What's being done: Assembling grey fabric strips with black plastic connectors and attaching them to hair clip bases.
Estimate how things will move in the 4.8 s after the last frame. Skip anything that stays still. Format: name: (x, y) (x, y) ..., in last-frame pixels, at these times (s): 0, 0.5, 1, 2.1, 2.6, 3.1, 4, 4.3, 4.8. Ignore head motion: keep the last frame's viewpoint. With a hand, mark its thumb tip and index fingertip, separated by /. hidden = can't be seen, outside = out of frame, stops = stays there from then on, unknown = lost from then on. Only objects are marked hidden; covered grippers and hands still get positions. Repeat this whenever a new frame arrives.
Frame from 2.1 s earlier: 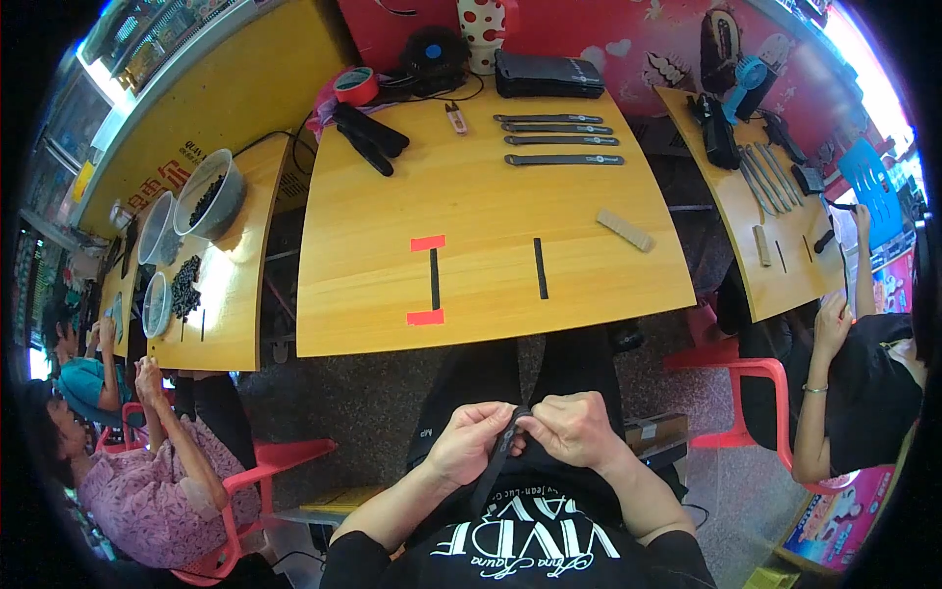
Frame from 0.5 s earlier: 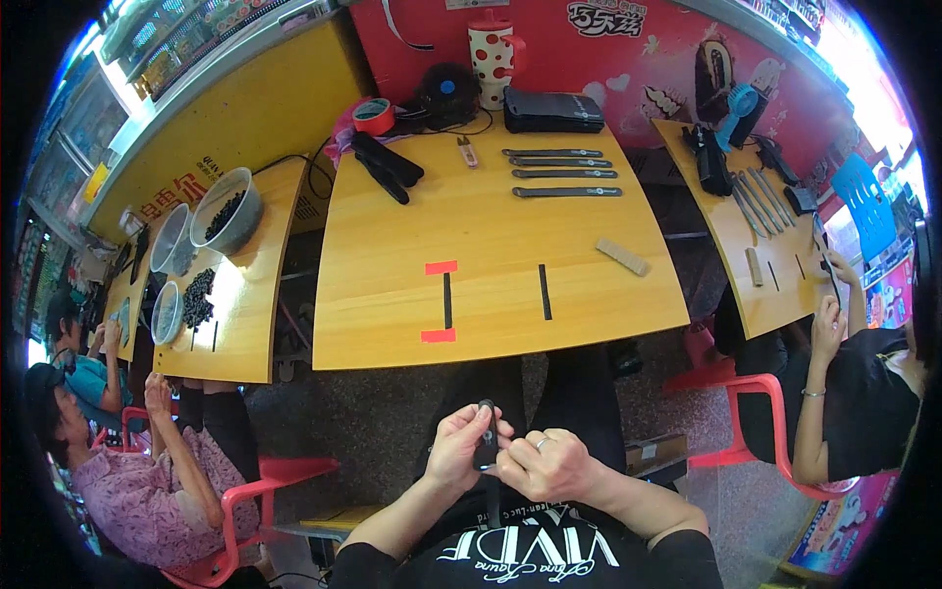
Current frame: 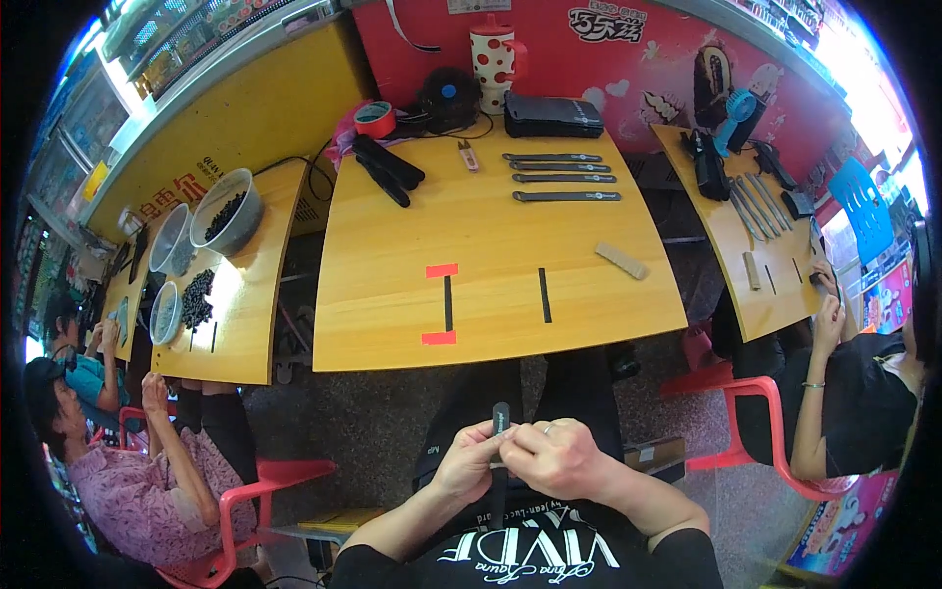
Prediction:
bunch of grey fabric strips: (499, 468) (409, 426) (427, 416) (469, 363) (493, 254) (476, 245) (486, 450) stops
grey fabric strip with logo: hidden (490, 485) (580, 399) (595, 342) (576, 227) (567, 220) stops
thin metal pick tool: (497, 465) hidden hidden (693, 309) (640, 200) (626, 193) (518, 417) stops
left hand: (508, 431)/(520, 433) (375, 387)/(386, 391) (470, 425)/(470, 372) (512, 353)/(519, 346) (532, 228)/(525, 226) (526, 210)/(509, 214) (490, 397)/(524, 395) (492, 407)/(528, 405) (497, 409)/(526, 406)
right hand: (514, 459)/(521, 454) (529, 505)/(530, 501) (599, 400)/(607, 409) (659, 326)/(662, 326) (622, 219)/(625, 221) (616, 216)/(625, 214) (530, 430)/(527, 424) (531, 434)/(529, 427) (535, 437)/(532, 426)

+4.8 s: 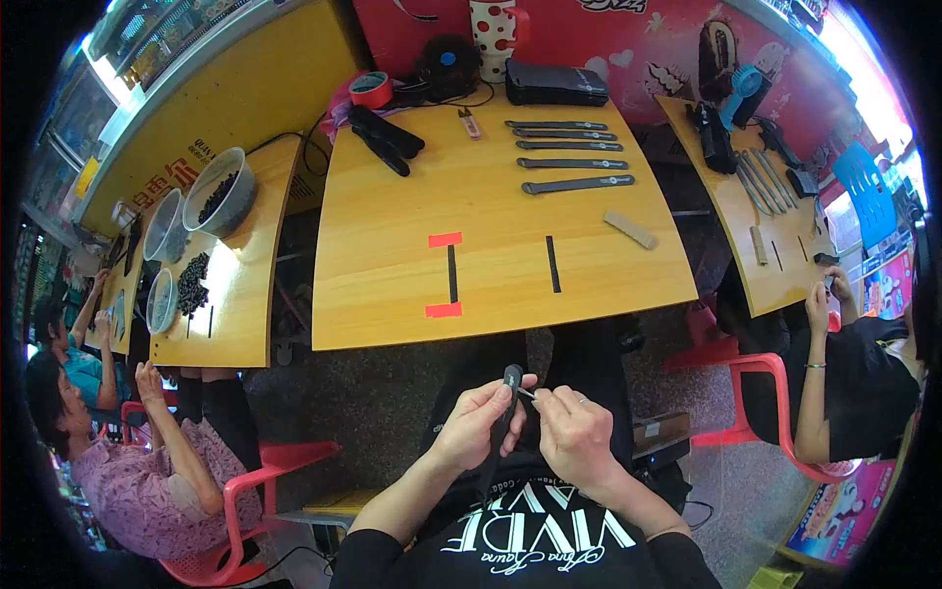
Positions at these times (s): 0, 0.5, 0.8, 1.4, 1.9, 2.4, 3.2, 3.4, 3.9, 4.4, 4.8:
bunch of grey fabric strips: (499, 431) (517, 395) (532, 377) (532, 368) (530, 370) (541, 392) (506, 377) stops
thin metal pick tool: (525, 393) (531, 399) (539, 387) hidden hidden hidden (533, 365) stops
left hand: (505, 385)/(534, 380) (519, 398)/(526, 419) (532, 391)/(531, 410) (533, 381)/(527, 401) (527, 381)/(523, 393) (526, 400)/(524, 405) (505, 375)/(523, 395) stops
right hand: (545, 413)/(542, 401) (552, 420)/(547, 401) (553, 394)/(542, 387) (552, 378)/(552, 362) (550, 370)/(549, 366) (560, 393)/(566, 397) (550, 375)/(553, 377) (549, 375)/(553, 377) (556, 380)/(556, 374) stops

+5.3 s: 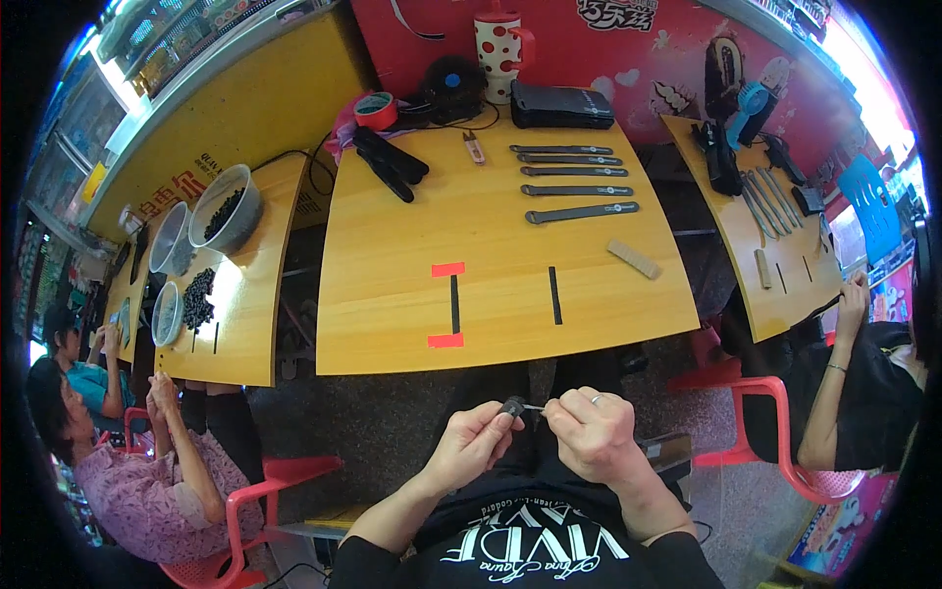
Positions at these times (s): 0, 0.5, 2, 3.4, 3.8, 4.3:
bunch of grey fabric strips: (512, 408) (519, 410) (497, 385) (404, 230) (387, 332) (334, 247)
grey fabric strip with logo: hidden hidden hidden (477, 379) (459, 327) (415, 194)
thin metal pick tool: (534, 408) hidden hidden hidden hidden (461, 170)
left hand: (509, 414)/(520, 430) (517, 418)/(525, 421) (486, 348)/(508, 363) (397, 162)/(403, 170) (411, 367)/(429, 335) (373, 205)/(364, 211)
right hand: (563, 424)/(555, 412) (529, 408)/(552, 413) (509, 459)/(543, 450) (548, 361)/(568, 371) (516, 304)/(530, 319) (455, 176)/(474, 187)

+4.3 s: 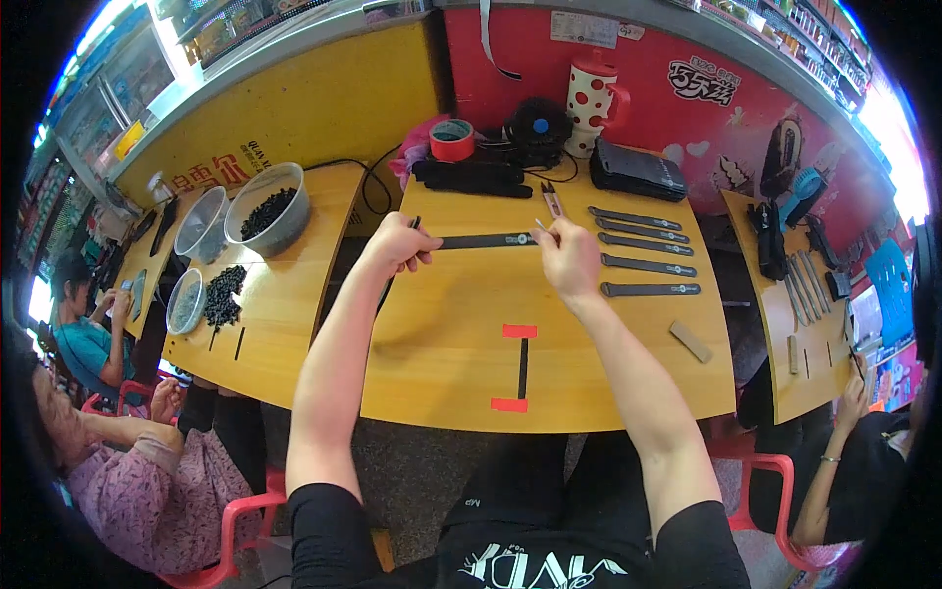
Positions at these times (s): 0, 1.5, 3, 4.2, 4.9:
bunch of grey fabric strips: (390, 280) (569, 482) (590, 443) (593, 473) (587, 475)
thin metal pick tool: (540, 225) (630, 428) (604, 449) hidden hidden
left hand: (439, 243)/(428, 248) (587, 439)/(608, 447) (592, 447)/(599, 457) (584, 479)/(575, 482) (583, 475)/(591, 478)
right hand: (534, 231)/(549, 245) (634, 444)/(635, 427) (615, 474)/(617, 461) (601, 478)/(597, 486) (597, 473)/(608, 473)

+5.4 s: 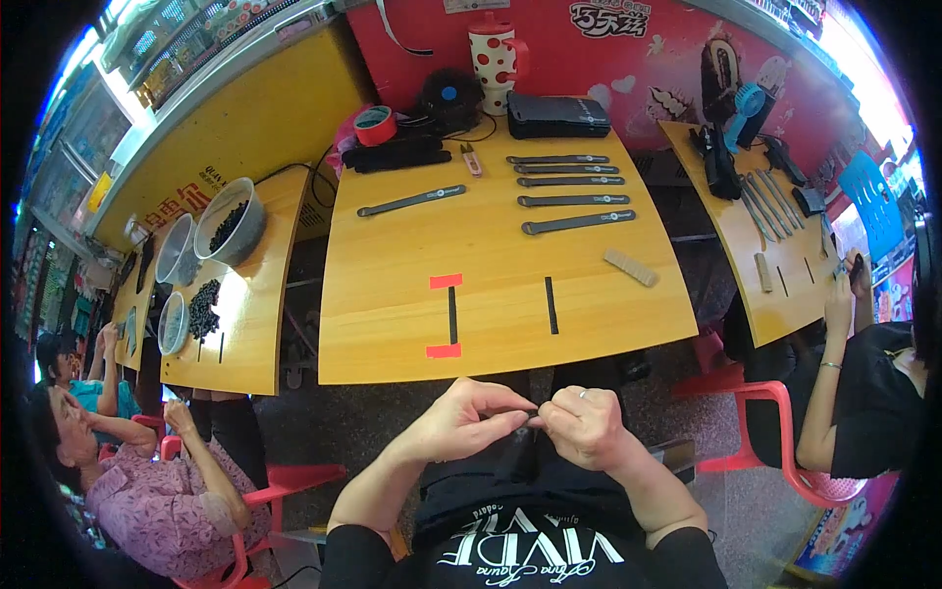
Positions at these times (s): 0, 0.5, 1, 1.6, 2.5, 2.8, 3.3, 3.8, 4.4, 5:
bunch of grey fabric strips: (527, 439) (527, 466) (528, 472) (532, 475) (510, 411) (543, 446) (510, 422) (284, 280) (402, 326) (339, 272)
grey fabric strip with logo: hidden hidden hidden hidden hidden hidden hidden hidden (467, 285) (419, 218)
thin metal pick tool: hidden hidden (540, 419) (536, 440) (528, 472) (549, 431) (529, 468) hidden hidden hidden
left hand: (521, 411)/(531, 409) (523, 422)/(530, 430) (528, 423)/(533, 437) (532, 426)/(537, 438) (481, 349)/(496, 367) (528, 387)/(574, 389) (498, 327)/(520, 344) (247, 259)/(252, 257) (436, 341)/(428, 347) (377, 231)/(369, 238)
right hand: (537, 421)/(553, 419) (531, 439)/(553, 438) (528, 447)/(561, 426) (537, 451)/(567, 448) (531, 470)/(558, 468) (550, 429)/(576, 430) (527, 454)/(563, 452) (567, 527)/(606, 507) (527, 218)/(539, 242) (470, 199)/(478, 200)

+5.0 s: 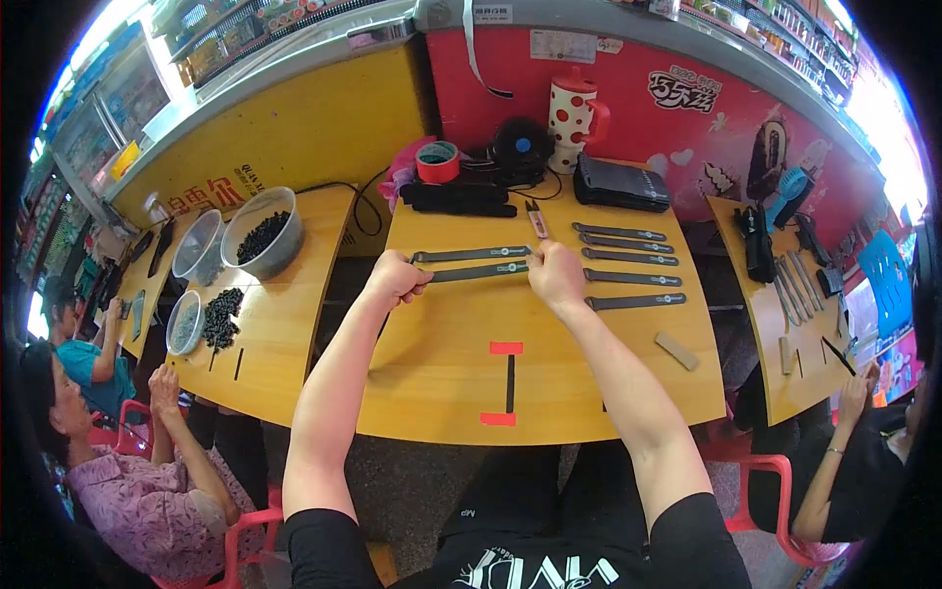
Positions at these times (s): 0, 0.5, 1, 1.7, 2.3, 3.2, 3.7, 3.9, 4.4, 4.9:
bunch of grey fabric strips: (386, 312) (405, 255) (499, 464) (593, 483) (575, 476) (587, 442) (600, 444) (590, 451) (590, 478) (596, 471)
thin metal pick tool: hidden hidden (590, 353) (639, 420) (612, 442) (604, 446) (610, 453) hidden hidden hidden
left hand: (432, 276)/(422, 281) (423, 267)/(405, 274) (600, 421)/(580, 404) (608, 470)/(616, 465) (590, 437)/(604, 443) (589, 448)/(593, 452) (597, 456)/(597, 461) (593, 455)/(589, 465) (592, 491)/(574, 504) (602, 488)/(589, 491)
right hand: (532, 260)/(538, 261) (529, 254)/(542, 251) (581, 370)/(585, 372) (623, 442)/(620, 439) (621, 463)/(622, 455) (618, 470)/(617, 454) (618, 459)/(618, 451) (616, 465)/(613, 456) (613, 484)/(617, 468) (609, 479)/(609, 477)

